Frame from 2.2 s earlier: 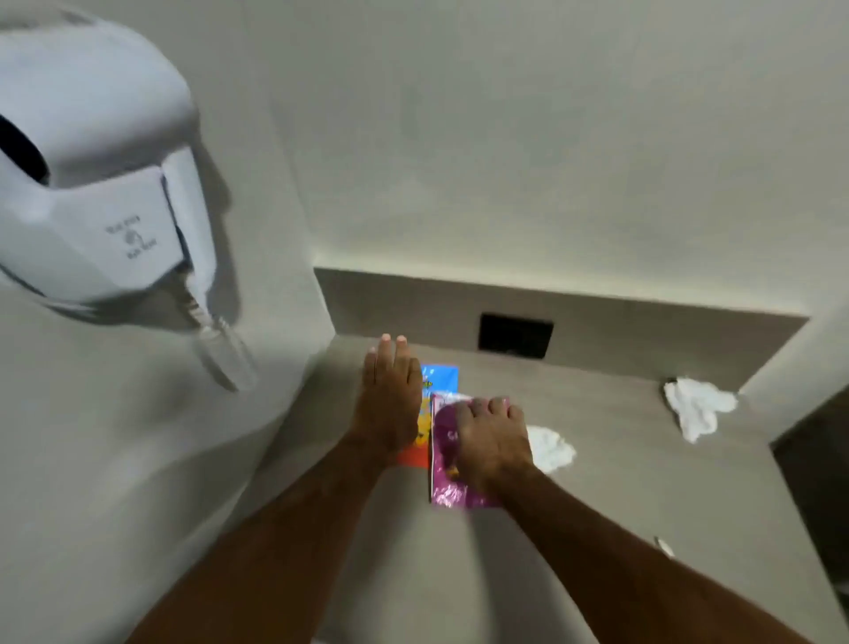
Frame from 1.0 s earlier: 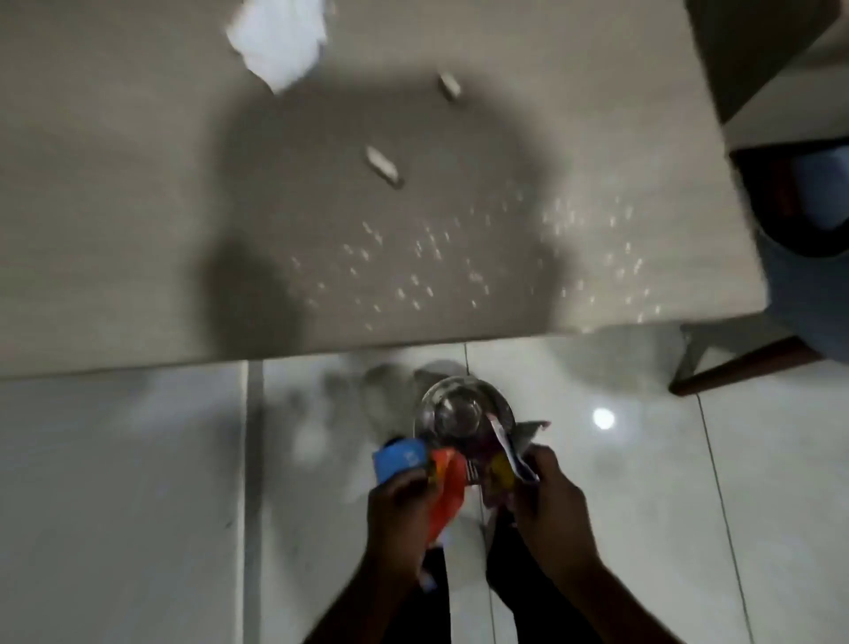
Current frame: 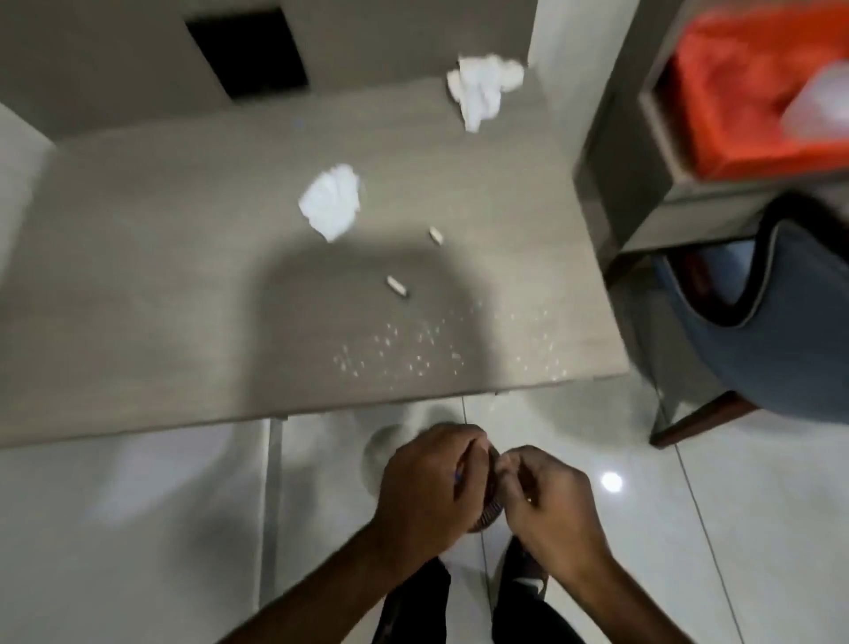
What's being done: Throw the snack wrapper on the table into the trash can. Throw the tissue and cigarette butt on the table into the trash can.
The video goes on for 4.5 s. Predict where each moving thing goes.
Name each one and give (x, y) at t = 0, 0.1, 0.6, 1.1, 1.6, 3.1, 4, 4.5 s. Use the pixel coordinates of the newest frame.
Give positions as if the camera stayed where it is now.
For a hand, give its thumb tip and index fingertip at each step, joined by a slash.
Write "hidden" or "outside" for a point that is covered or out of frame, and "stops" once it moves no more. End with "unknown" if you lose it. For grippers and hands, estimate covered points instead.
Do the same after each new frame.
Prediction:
white tissue: (332, 202) (332, 202) (356, 194) (357, 192) (449, 467) hidden hidden hidden
crumpled white tissue: (482, 86) (482, 86) (476, 83) (428, 177) (468, 511) hidden hidden hidden
long cigarette butt: (397, 285) (397, 285) (397, 285) (397, 285) (397, 285) (408, 295) (438, 515) hidden
left hand: (477, 441)/(483, 440) (440, 356)/(450, 362) (340, 188)/(342, 201) (337, 187)/(339, 196) (447, 483)/(454, 477) (382, 290)/(407, 280) (438, 524)/(440, 521) (457, 506)/(461, 504)
right hand: (506, 473)/(502, 482) (498, 436)/(491, 445) (457, 108)/(455, 71) (424, 161)/(425, 168) (480, 490)/(476, 495) (420, 249)/(423, 233) (472, 515)/(473, 516) (498, 524)/(487, 511)

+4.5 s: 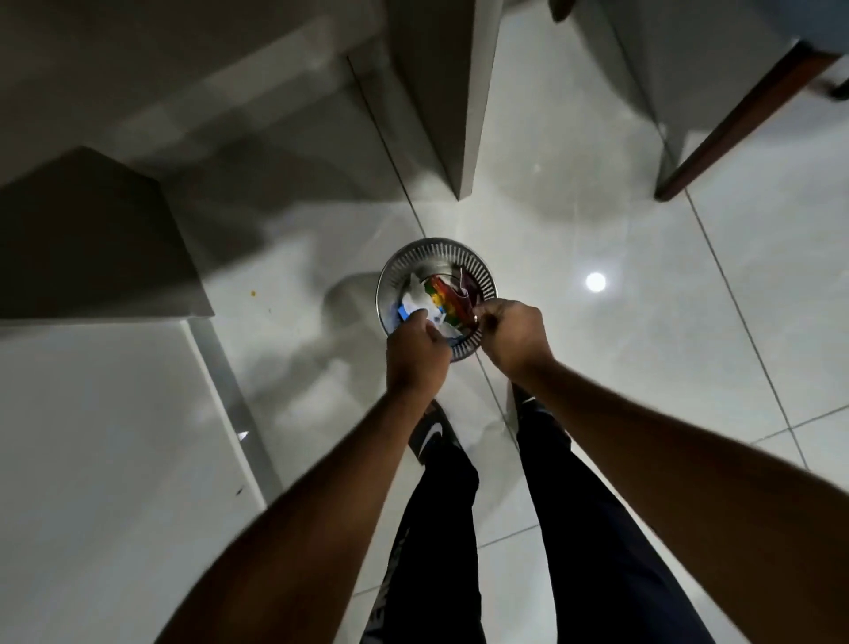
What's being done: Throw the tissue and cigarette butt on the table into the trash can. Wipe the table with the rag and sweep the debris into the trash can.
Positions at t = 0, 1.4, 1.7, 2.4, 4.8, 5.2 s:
red cleaning rag: hidden hidden outside (674, 159) (210, 160) outside
metal mesh trash can: (436, 299) (436, 299) (436, 299) (436, 299) (248, 300) (146, 326)
left hand: (427, 328)/(433, 325) outside outside unknown

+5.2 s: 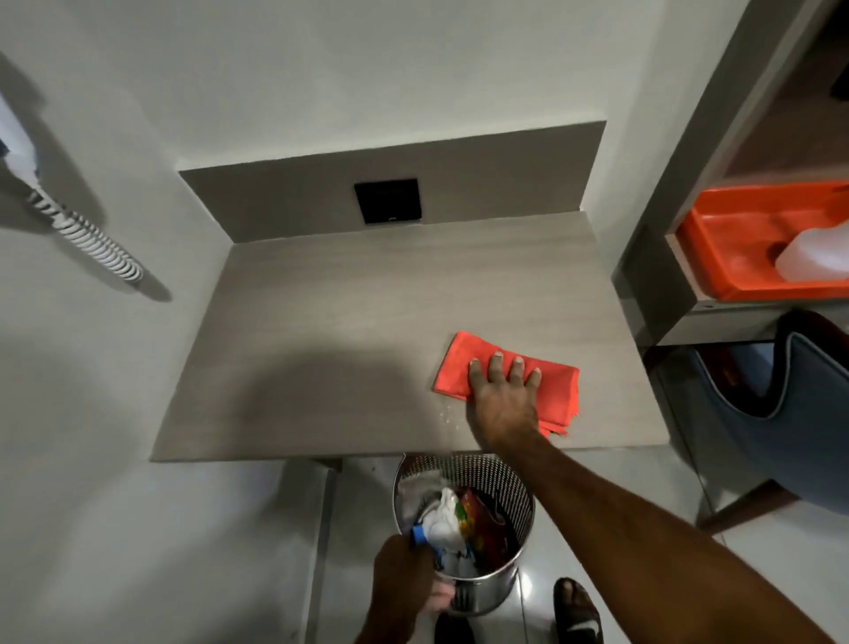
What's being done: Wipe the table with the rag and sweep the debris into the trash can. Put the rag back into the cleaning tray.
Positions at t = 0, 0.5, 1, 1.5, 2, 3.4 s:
red cleaning rag: (508, 381) (501, 550) (540, 572) (546, 560) (652, 486) (759, 212)
metal mesh trash can: (464, 524) (465, 538) (522, 562) (532, 561) (597, 612) hidden
left hand: (428, 540)/(442, 559) (423, 569)/(426, 576) (498, 586)/(497, 598) (513, 558)/(511, 566) (688, 496)/(658, 469) (745, 189)/(736, 194)
right hand: (475, 395)/(478, 362) (502, 639)/(483, 586) (558, 595)/(541, 555) (561, 582)/(557, 542) (612, 549)/(621, 492) (752, 240)/(749, 250)

